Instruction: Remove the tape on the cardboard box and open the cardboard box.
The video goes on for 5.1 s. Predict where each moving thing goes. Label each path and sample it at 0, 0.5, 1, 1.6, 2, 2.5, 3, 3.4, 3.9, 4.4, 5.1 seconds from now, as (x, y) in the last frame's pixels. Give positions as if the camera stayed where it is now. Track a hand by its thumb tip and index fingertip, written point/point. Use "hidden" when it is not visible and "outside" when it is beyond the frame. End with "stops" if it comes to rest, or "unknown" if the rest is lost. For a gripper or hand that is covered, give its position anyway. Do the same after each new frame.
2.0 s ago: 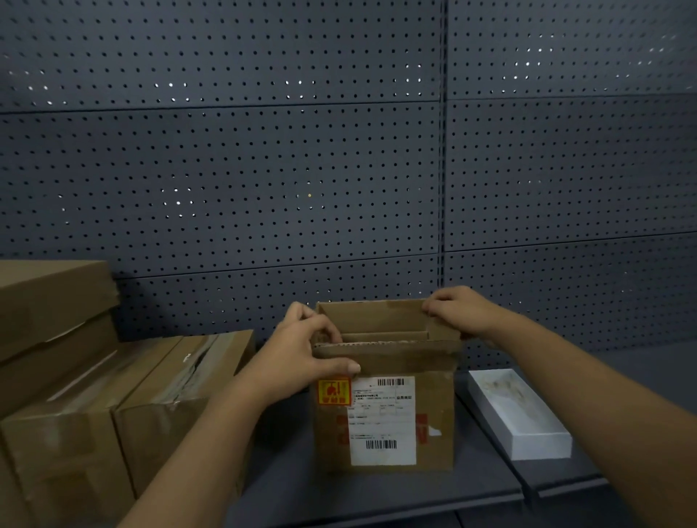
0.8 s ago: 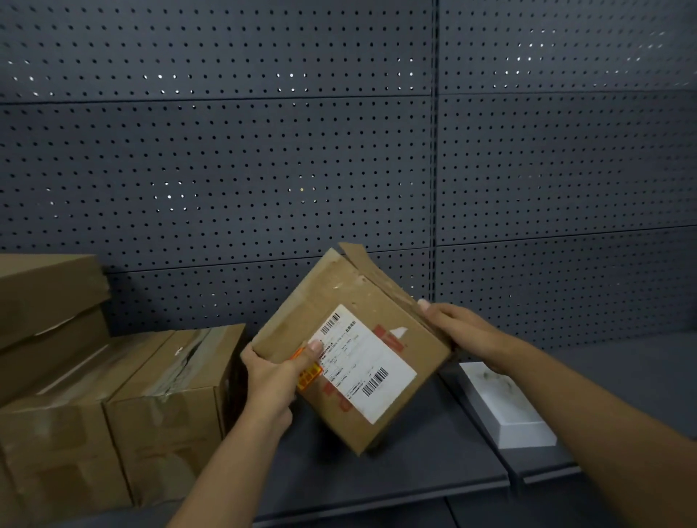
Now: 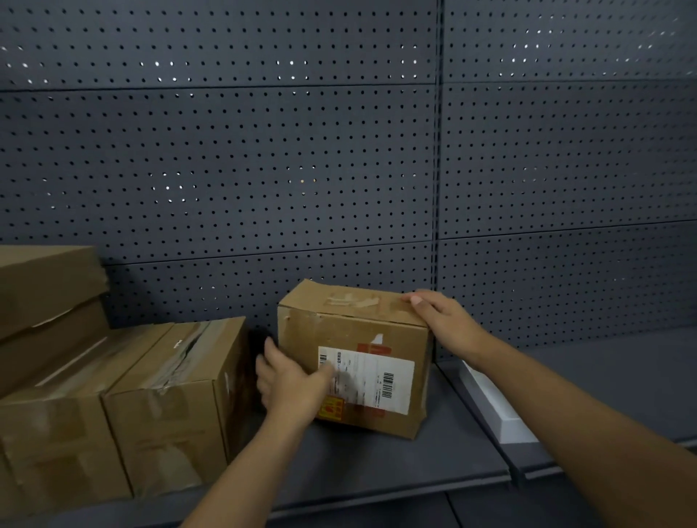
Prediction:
left hand: (330, 362)/(262, 336) (358, 305)/(361, 309) (367, 304)/(357, 314) (398, 304)/(373, 316) (424, 317)/(373, 302) (422, 328)/(368, 299) (427, 320)/(379, 297) (424, 311)/(396, 292) (418, 312)/(395, 293) (427, 319)/(396, 296) (390, 372)/(394, 299)
right hand: (414, 296)/(400, 300) (403, 302)/(387, 298) (413, 308)/(402, 295) (425, 309)/(416, 301) (437, 303)/(438, 296) (403, 294)/(425, 286) (414, 300)/(448, 281) (437, 283)/(432, 283) (421, 332)/(401, 345) (411, 379)/(410, 385) (434, 328)/(428, 355)

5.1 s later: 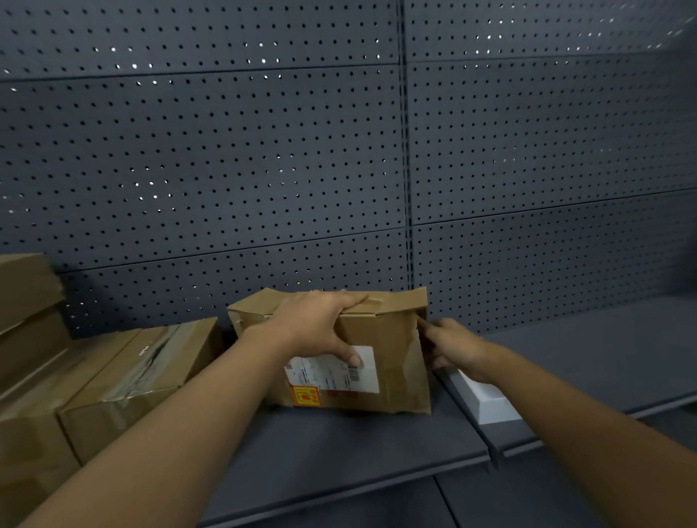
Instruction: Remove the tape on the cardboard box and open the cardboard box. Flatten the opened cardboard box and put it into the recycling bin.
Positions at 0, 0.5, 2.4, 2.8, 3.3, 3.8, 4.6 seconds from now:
cardboard box with white shipping label: (335, 351) (333, 343) (363, 411) (357, 430) (362, 428) (368, 431) outside
left hand: (365, 363)/(368, 289) (367, 344)/(367, 304) (307, 396)/(275, 401) (284, 388)/(255, 404) (289, 382)/(274, 399) (287, 379)/(274, 400) (544, 386)/(527, 400)
right hand: (409, 316)/(405, 343) (425, 280)/(421, 291) (424, 382)/(426, 383) (424, 367)/(416, 385) (421, 363)/(432, 387) (423, 360)/(439, 380) outside

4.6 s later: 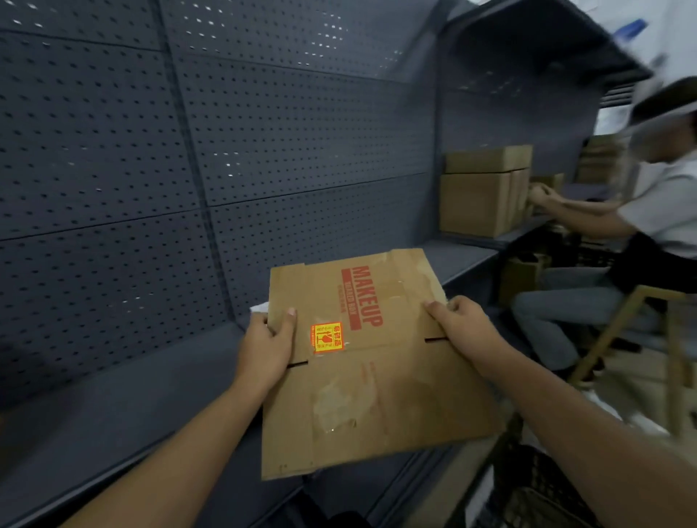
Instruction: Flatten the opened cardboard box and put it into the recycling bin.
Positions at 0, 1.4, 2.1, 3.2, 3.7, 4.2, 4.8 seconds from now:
cardboard box with white shipping label: (368, 359) outside outside outside outside outside outside
left hand: (290, 305)/(286, 320) (514, 485)/(492, 449) outside/(496, 486) outside outside (517, 485)/(511, 461) (412, 391)/(403, 376)
right hand: (428, 297)/(443, 318) outside outside outside outside (574, 527)/(579, 508) (490, 412)/(494, 396)

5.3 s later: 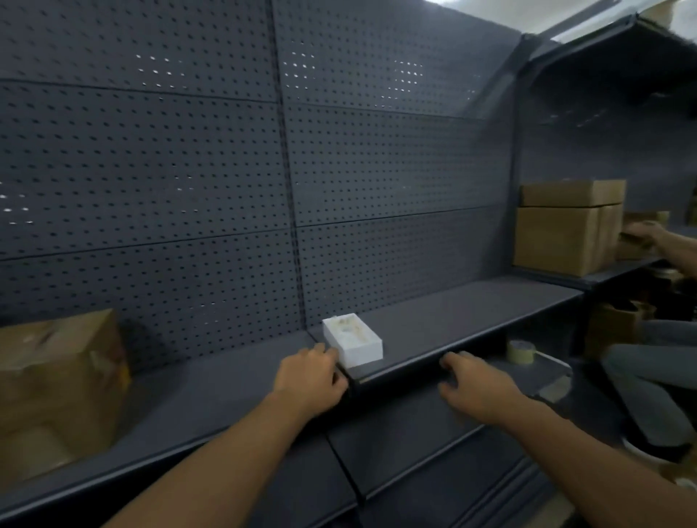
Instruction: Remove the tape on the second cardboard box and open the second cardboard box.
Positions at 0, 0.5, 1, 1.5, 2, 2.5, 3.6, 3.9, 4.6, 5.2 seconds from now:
taped cardboard box with torn MAKEUP print: (54, 392) (54, 392) (56, 387) (64, 394) (91, 390) (199, 358) (232, 364) (236, 366) (211, 368) (207, 368)
left hand: (343, 368)/(335, 358) (181, 371)/(174, 364) (42, 354)/(37, 346) (25, 343)/(9, 350) (47, 338)/(44, 342) (177, 316)/(171, 324) (202, 302)/(199, 327) (197, 311)/(196, 310) (215, 304)/(205, 297) (212, 302)/(205, 295)
right hand: (437, 380)/(441, 364) (310, 365)/(314, 349) (164, 347)/(177, 340) (73, 325)/(84, 330) (97, 336)/(110, 328) (207, 316)/(205, 314) (243, 297)/(277, 278) (257, 298)/(265, 311) (266, 317)/(260, 317) (263, 336)/(257, 337)

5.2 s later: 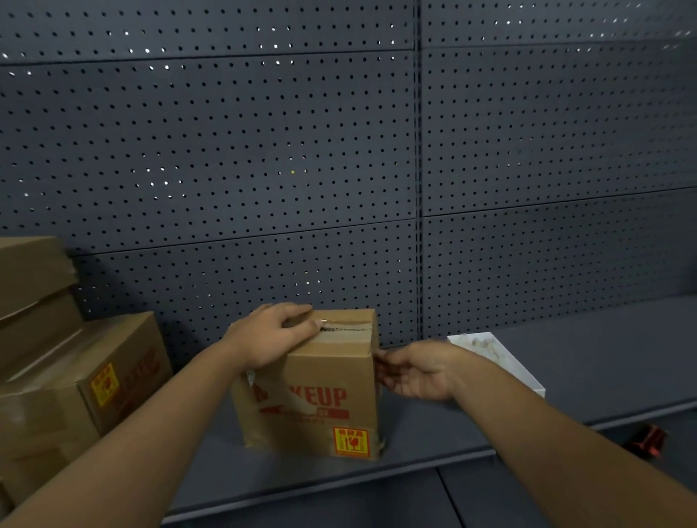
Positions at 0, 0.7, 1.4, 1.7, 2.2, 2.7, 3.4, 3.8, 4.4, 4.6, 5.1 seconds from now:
taped cardboard box with torn MAKEUP print: (310, 383) (311, 384) (311, 380) (347, 360) (332, 379) (326, 382) (326, 381) (332, 379) (343, 372) (346, 371) (348, 369)
left hand: (321, 317)/(312, 301) (321, 316)/(311, 303) (308, 307)/(306, 298) (297, 316)/(316, 330) (314, 294)/(311, 283) (282, 301)/(306, 291) (286, 300)/(307, 292) (290, 299)/(311, 294) (296, 302)/(307, 293) (298, 300)/(308, 291) (300, 299)/(304, 298)
right hand: (377, 361)/(369, 361) (377, 364)/(373, 364) (369, 304)/(363, 321) (347, 262)/(352, 275) (347, 289)/(324, 296) (343, 293)/(315, 304) (315, 302)/(318, 309) (315, 293)/(323, 291) (326, 285)/(329, 291) (341, 289)/(335, 299) (336, 294)/(334, 292)

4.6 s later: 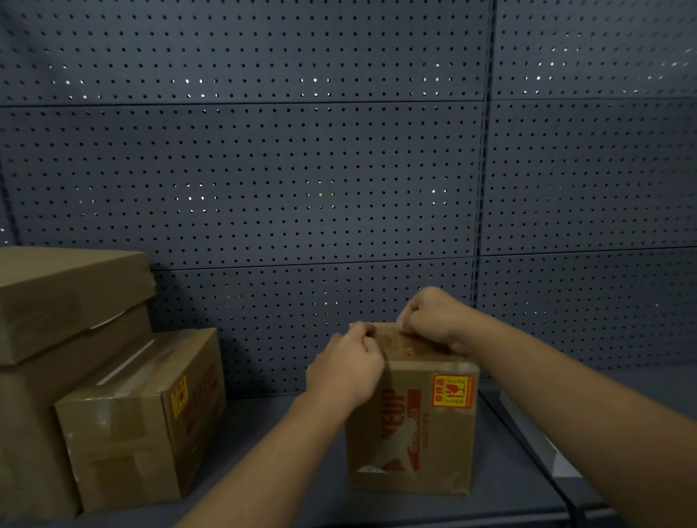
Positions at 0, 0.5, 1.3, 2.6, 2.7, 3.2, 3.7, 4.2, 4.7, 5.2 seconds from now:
left hand: (367, 332)/(373, 323) (369, 332)/(369, 330) (381, 335)/(375, 332) stops
right hand: (408, 325)/(401, 334) (400, 328)/(397, 326) (397, 322)/(395, 329) (394, 323)/(397, 322) (396, 323)/(397, 324) (404, 316)/(406, 328) (453, 330)/(446, 329) (427, 343)/(428, 343) (422, 345)/(420, 343) (424, 345)/(422, 346)

